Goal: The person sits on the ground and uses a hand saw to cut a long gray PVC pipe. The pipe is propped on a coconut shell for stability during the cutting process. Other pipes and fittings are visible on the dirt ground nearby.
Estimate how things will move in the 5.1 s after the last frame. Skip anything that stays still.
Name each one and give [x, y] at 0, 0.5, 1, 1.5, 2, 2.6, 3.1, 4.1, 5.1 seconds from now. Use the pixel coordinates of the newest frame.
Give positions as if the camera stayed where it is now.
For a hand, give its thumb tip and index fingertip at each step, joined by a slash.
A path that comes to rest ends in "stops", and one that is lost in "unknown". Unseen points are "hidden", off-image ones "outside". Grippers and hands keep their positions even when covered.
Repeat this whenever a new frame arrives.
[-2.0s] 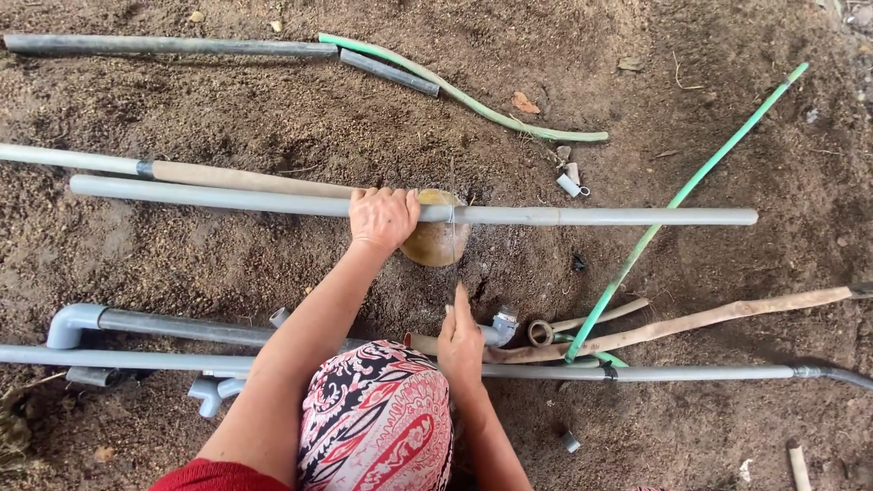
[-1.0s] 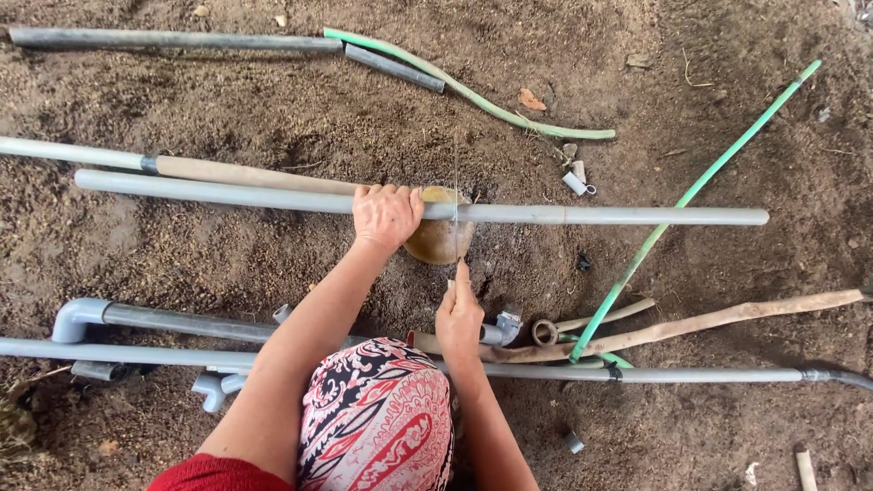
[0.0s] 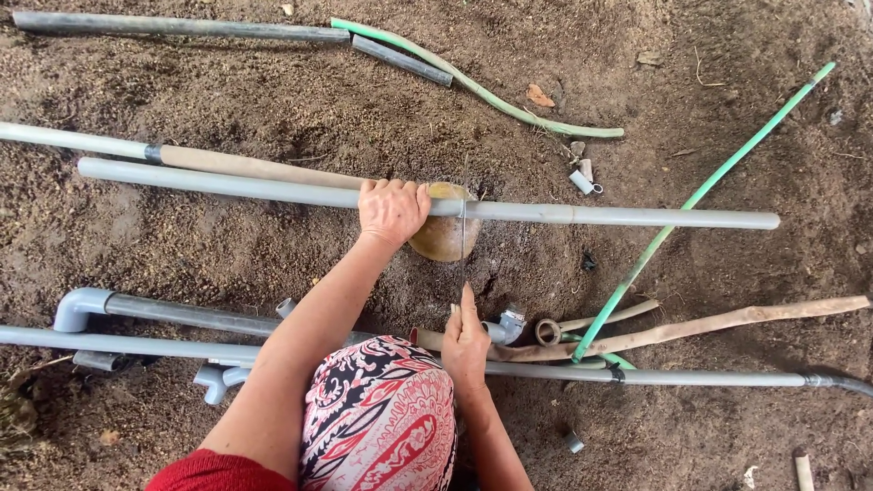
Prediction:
left hand: [425, 186]/[411, 195] [424, 186]/[411, 195] [425, 184]/[411, 194] [425, 182]/[411, 193] [425, 182]/[411, 194] [396, 202]/[406, 190] [424, 191]/[404, 196] stops
right hand: [450, 310]/[462, 284] [451, 312]/[464, 285] [451, 311]/[459, 281] [455, 318]/[466, 290] [447, 315]/[457, 287] [460, 311]/[470, 288] [452, 313]/[462, 290] [453, 289]/[458, 266] [449, 298]/[458, 271]

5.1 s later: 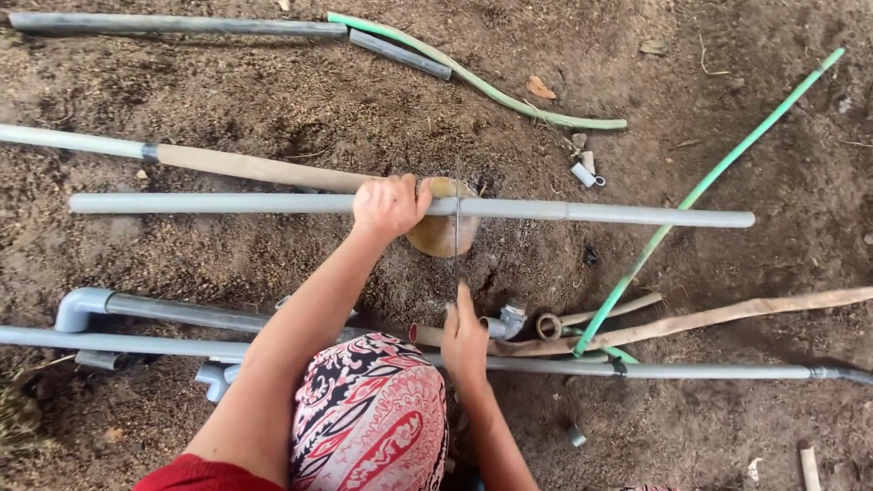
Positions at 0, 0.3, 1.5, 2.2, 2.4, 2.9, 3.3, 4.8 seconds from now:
thin hand saw: [457, 233] [459, 219] [460, 255] [460, 232] [460, 241] [462, 241] [461, 249] [462, 231]
right hand: [453, 304]/[462, 276] [453, 294]/[463, 266] [453, 328]/[462, 299] [456, 304]/[464, 280] [454, 309]/[463, 282] [455, 310]/[463, 285] [453, 315]/[464, 287] [458, 302]/[466, 276]

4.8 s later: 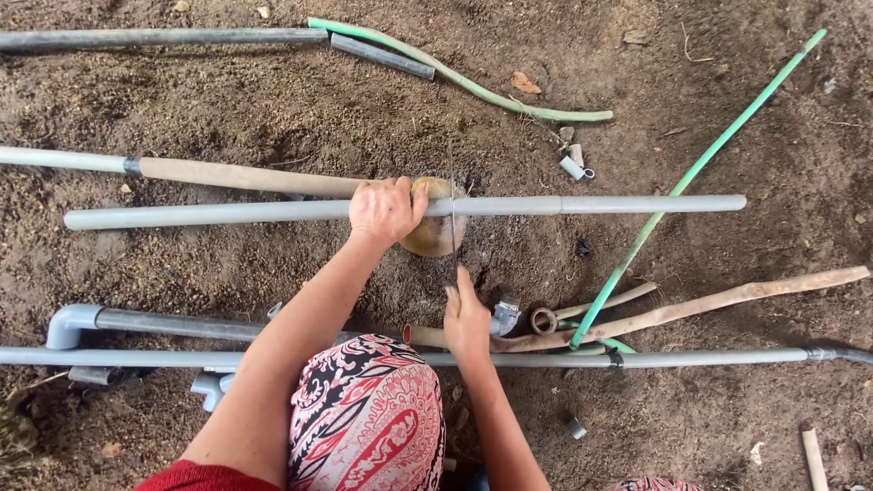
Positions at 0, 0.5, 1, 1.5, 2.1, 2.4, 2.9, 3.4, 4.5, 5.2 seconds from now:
thin hand saw: [453, 220] [453, 228] [452, 228] [453, 224] [451, 204] [452, 225] [450, 201] [452, 201] [448, 228] [459, 219]
right hand: [453, 291]/[460, 265] [451, 299]/[460, 271] [448, 297]/[456, 273] [450, 292]/[457, 267] [453, 276]/[455, 253] [453, 297]/[457, 272] [446, 273]/[454, 248] [447, 275]/[454, 251] [445, 296]/[449, 270] [454, 289]/[463, 259]

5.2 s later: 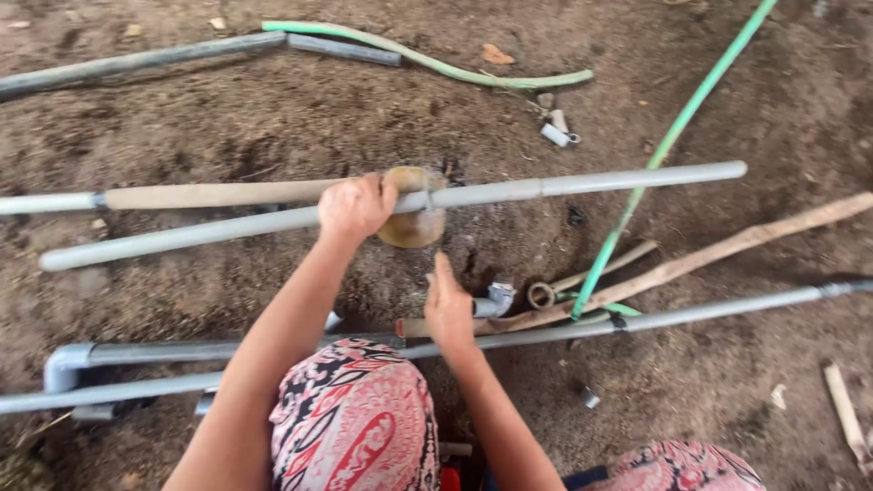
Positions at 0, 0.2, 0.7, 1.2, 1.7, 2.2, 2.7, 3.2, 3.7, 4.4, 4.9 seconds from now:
thin hand saw: [431, 209] [430, 235] [429, 232] [428, 217] [428, 207] [433, 235] [430, 219] [430, 201] [431, 209] stops
left hand: [383, 187]/[381, 186] [372, 184]/[376, 182] [380, 181]/[361, 201] [387, 190]/[372, 198] stops
right hand: [436, 281]/[442, 249] [433, 308]/[437, 277] [442, 305]/[444, 273] [436, 291]/[438, 264] [434, 279]/[439, 251] [435, 304]/[440, 275] [434, 290]/[440, 264] [437, 277]/[441, 250] [438, 281]/[439, 252] [441, 281]/[444, 252] [435, 286]/[442, 259]

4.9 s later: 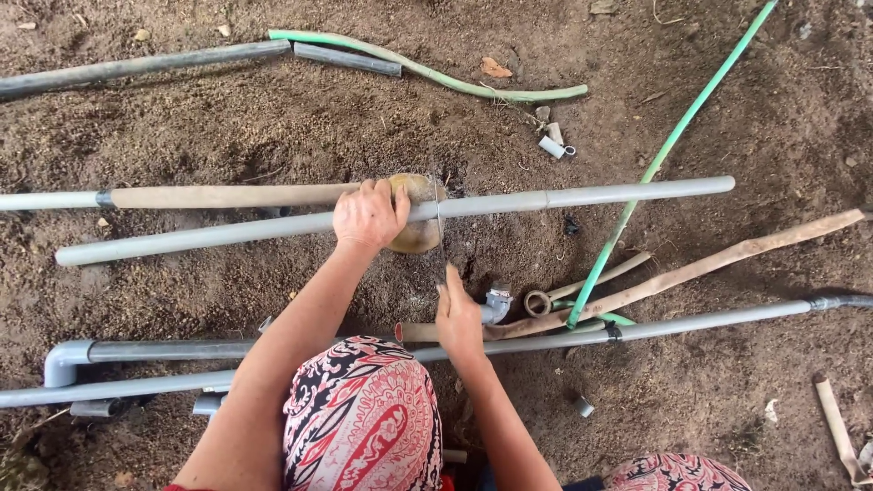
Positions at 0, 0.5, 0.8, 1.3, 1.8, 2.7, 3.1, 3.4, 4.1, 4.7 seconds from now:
thin hand saw: [439, 218] [441, 241] [440, 222] [441, 239] [442, 234] [437, 223] [436, 221] [438, 234] [435, 214] [438, 227]
right hand: [442, 292]/[450, 265] [443, 310]/[447, 280] [443, 295]/[450, 267] [441, 308]/[448, 281] [438, 305]/[445, 279] [441, 298]/[447, 272] [443, 289]/[445, 265] [440, 302]/[449, 273] [443, 283]/[445, 254] [437, 295]/[446, 270]

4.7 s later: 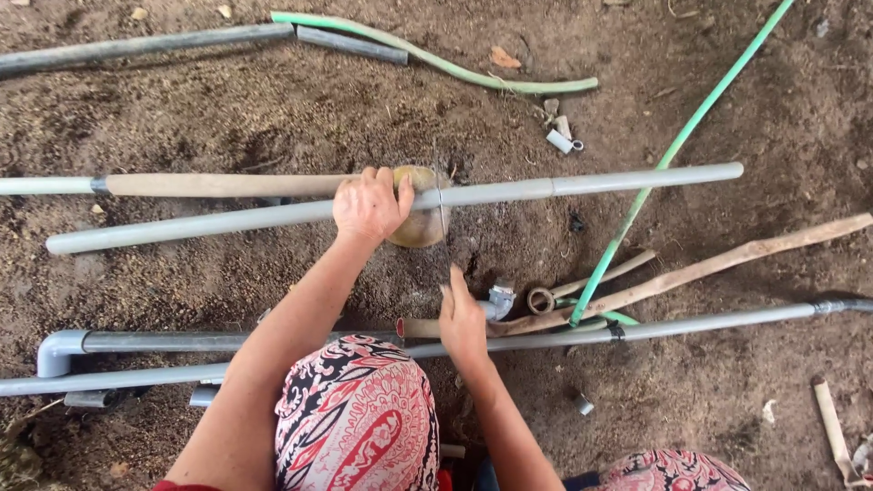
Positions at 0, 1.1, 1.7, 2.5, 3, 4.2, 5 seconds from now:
thin hand saw: [443, 220] [442, 215] [442, 212] [442, 218] [440, 194] stops
right hand: [441, 289]/[451, 263] [446, 284]/[448, 261] [448, 286]/[450, 261] [442, 290]/[452, 265] [447, 265]/[450, 241] [449, 266]/[453, 242] [442, 268]/[447, 243]

